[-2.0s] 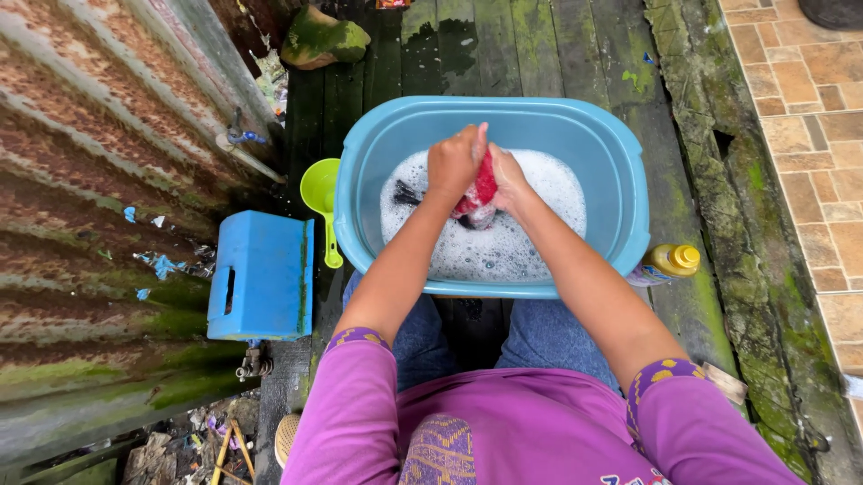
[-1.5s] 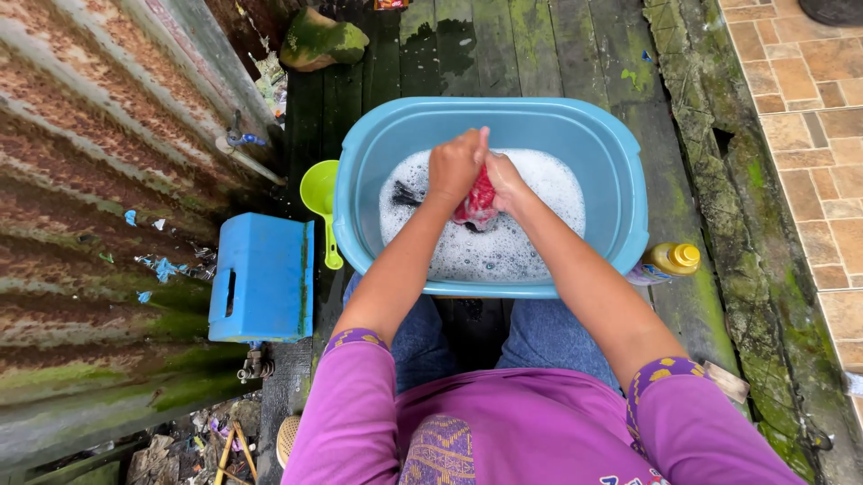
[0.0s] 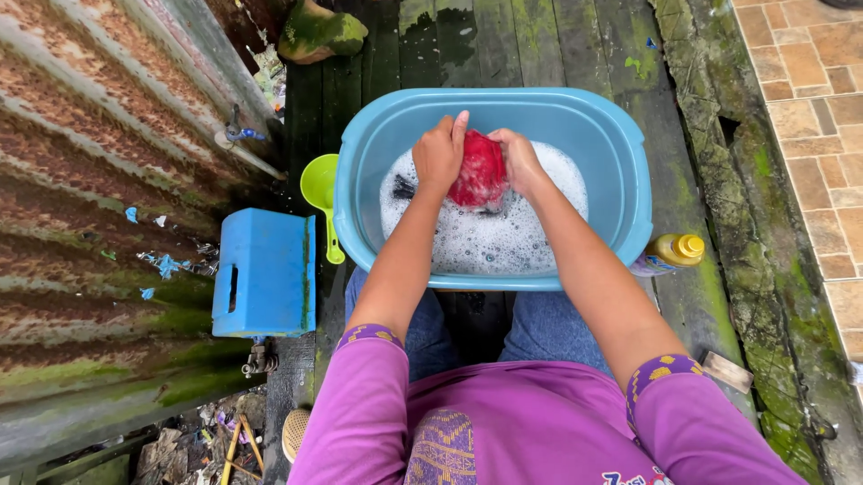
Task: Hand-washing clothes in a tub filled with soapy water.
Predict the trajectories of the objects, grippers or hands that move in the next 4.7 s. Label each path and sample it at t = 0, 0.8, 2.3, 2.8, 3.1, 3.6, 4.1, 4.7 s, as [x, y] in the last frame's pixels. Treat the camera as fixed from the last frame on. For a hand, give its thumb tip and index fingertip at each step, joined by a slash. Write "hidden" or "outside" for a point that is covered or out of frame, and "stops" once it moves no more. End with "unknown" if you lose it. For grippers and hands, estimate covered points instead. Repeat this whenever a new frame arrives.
red and black garment: [477, 171] [481, 188] [517, 157] [502, 194] [495, 192] [485, 175] [489, 191] [477, 160]
left hand: [466, 114]/[453, 137] [475, 172]/[482, 157] [539, 165]/[520, 175] [531, 155]/[520, 166] [514, 137]/[502, 153] [479, 134]/[467, 144] [488, 193]/[486, 169] [470, 123]/[462, 131]
right hand: [493, 134]/[486, 137] [483, 166]/[487, 161] [503, 126]/[507, 143] [497, 129]/[504, 144] [494, 124]/[490, 135] [499, 127]/[487, 148] [487, 191]/[491, 178] [489, 125]/[491, 131]

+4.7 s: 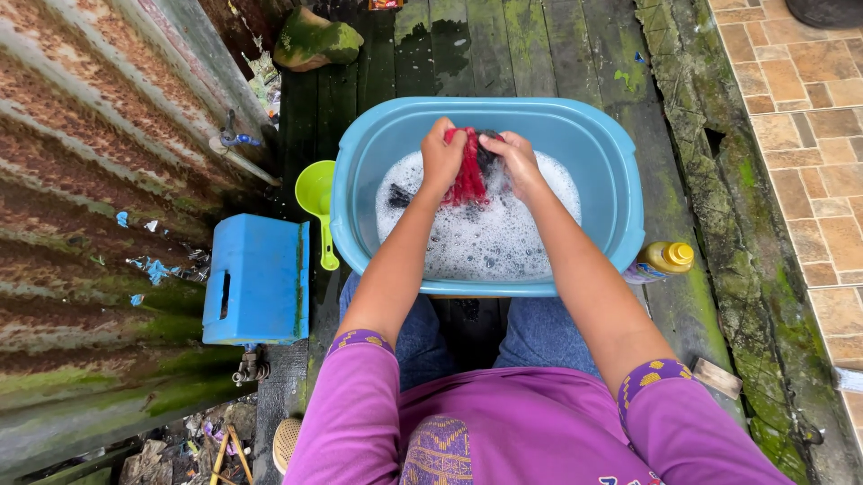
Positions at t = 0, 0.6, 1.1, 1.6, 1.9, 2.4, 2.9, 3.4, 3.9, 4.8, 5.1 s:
red and black garment: [471, 170] [480, 216] [479, 210] [474, 205] [456, 186] [485, 205] [482, 188] [487, 161] [488, 210] [481, 210] [480, 206]
left hand: [465, 133]/[456, 142] [522, 158]/[510, 170] [505, 147]/[494, 158] [493, 140]/[482, 156] [529, 170]/[515, 177] [501, 144]/[493, 147] [497, 161]/[484, 127] [469, 125]/[466, 124] [511, 147]/[499, 159] [490, 141]/[478, 161] [503, 148]/[486, 162]
right hand: [483, 136]/[485, 142] [515, 137]/[475, 147] [491, 145]/[475, 153] [476, 152]/[464, 163] [492, 154]/[494, 163] [493, 143]/[487, 165] [496, 139]/[498, 153] [511, 118]/[494, 129] [491, 134]/[489, 151] [485, 146]/[473, 154] [483, 144]/[473, 156]

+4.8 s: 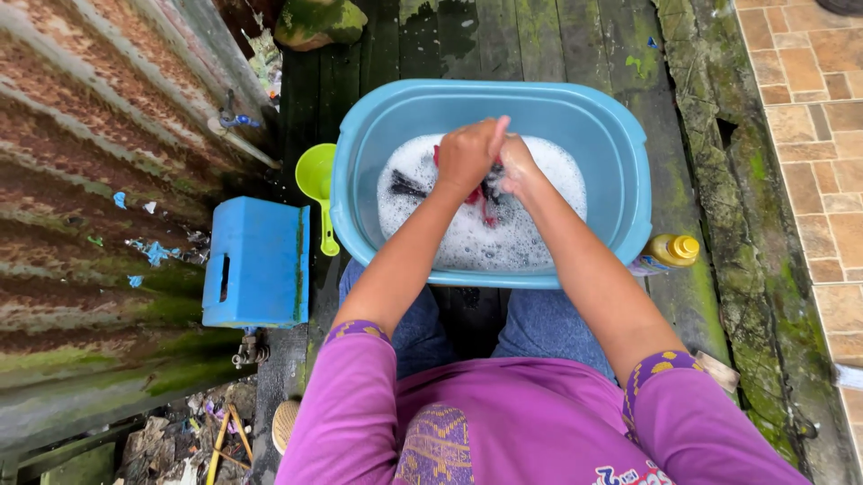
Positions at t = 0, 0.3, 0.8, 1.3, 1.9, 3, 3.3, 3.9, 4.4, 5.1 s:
red and black garment: [487, 190] [485, 187] [498, 161] [479, 146] [483, 187] [481, 166] [475, 174] [472, 176] [463, 150] [479, 169]
left hand: [499, 118]/[485, 139] [512, 126]/[494, 140] [519, 143]/[502, 131] [477, 112]/[470, 109] [513, 131]/[493, 150] [479, 111]/[463, 132] [478, 149]/[470, 131] [482, 165]/[473, 149] [457, 109]/[448, 97] [493, 113]/[476, 129]
right hand: [492, 124]/[480, 132] [490, 122]/[480, 134] [524, 96]/[513, 112] [503, 102]/[491, 117] [494, 118]/[475, 123] [490, 136]/[479, 138] [481, 162]/[495, 154] [479, 154]/[480, 150] [470, 131]/[463, 141] [486, 111]/[472, 122]

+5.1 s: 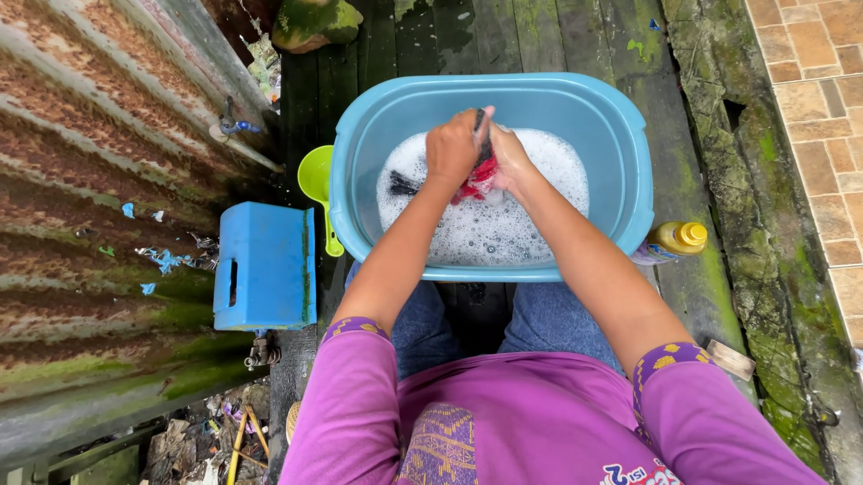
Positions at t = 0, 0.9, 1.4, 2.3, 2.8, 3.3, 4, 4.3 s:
red and black garment: [479, 170] [477, 180] [476, 185] [486, 189] [487, 191] [487, 166] [473, 149] [513, 146]
left hand: [490, 113]/[473, 130] [480, 117]/[463, 135] [481, 119]/[466, 136] [479, 153]/[475, 144] [475, 189]/[475, 166] [487, 139]/[476, 129] [456, 106]/[453, 122] [526, 146]/[514, 147]
right hand: [484, 112]/[471, 123] [475, 127]/[464, 141] [476, 128]/[463, 144] [485, 170]/[483, 161] [490, 175]/[499, 166] [490, 125]/[488, 127] [483, 120]/[474, 120] [511, 113]/[512, 132]

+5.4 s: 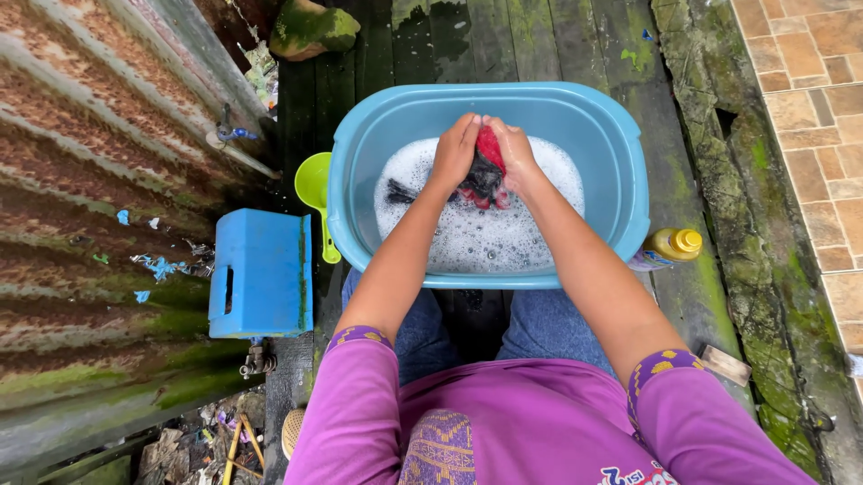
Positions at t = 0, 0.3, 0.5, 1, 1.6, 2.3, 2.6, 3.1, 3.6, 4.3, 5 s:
red and black garment: [485, 167] [496, 200] [481, 179] [484, 178] [495, 210] [484, 177] [484, 193] [481, 176] [482, 152] [484, 198] [483, 203]
left hand: [476, 118]/[481, 121] [515, 134]/[503, 144] [492, 114]/[486, 132] [485, 114]/[475, 135] [521, 143]/[509, 156] [492, 165]/[484, 150] [481, 192]/[480, 179] [487, 146]/[477, 143] [464, 121]/[451, 126] [499, 122]/[486, 150] [520, 147]/[503, 157]
right hand: [489, 117]/[480, 125] [500, 117]/[498, 133] [489, 121]/[479, 130] [487, 121]/[480, 131] [489, 128]/[493, 144] [490, 165]/[490, 167] [488, 191]/[494, 182] [473, 162]/[492, 172] [506, 113]/[501, 126] [491, 122]/[476, 141] [486, 123]/[482, 138]

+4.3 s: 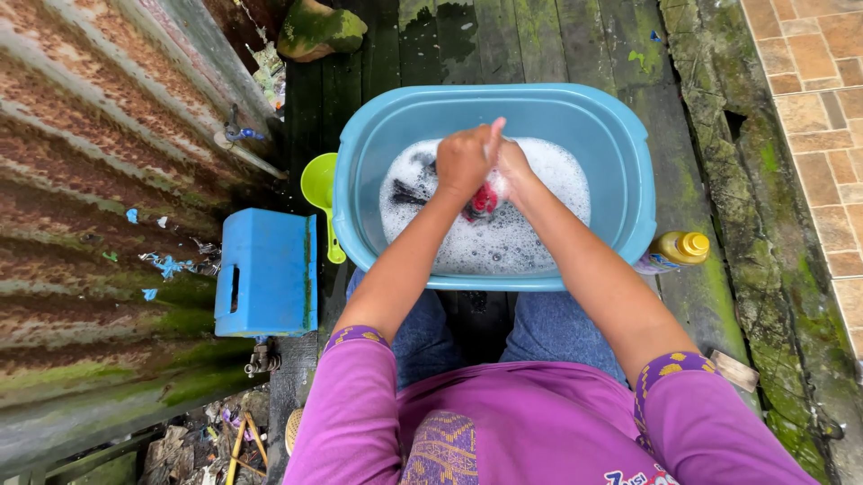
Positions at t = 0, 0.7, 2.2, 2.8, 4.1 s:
red and black garment: [483, 197] [482, 202] [480, 156] [480, 200] [483, 185]
left hand: [497, 121]/[485, 149] [518, 145]/[501, 156] [469, 115]/[459, 141] [459, 176]/[459, 176] [503, 133]/[491, 150]
right hand: [489, 122]/[475, 141] [485, 123]/[480, 138] [497, 121]/[489, 131] [489, 194]/[509, 184] [475, 137]/[475, 148]

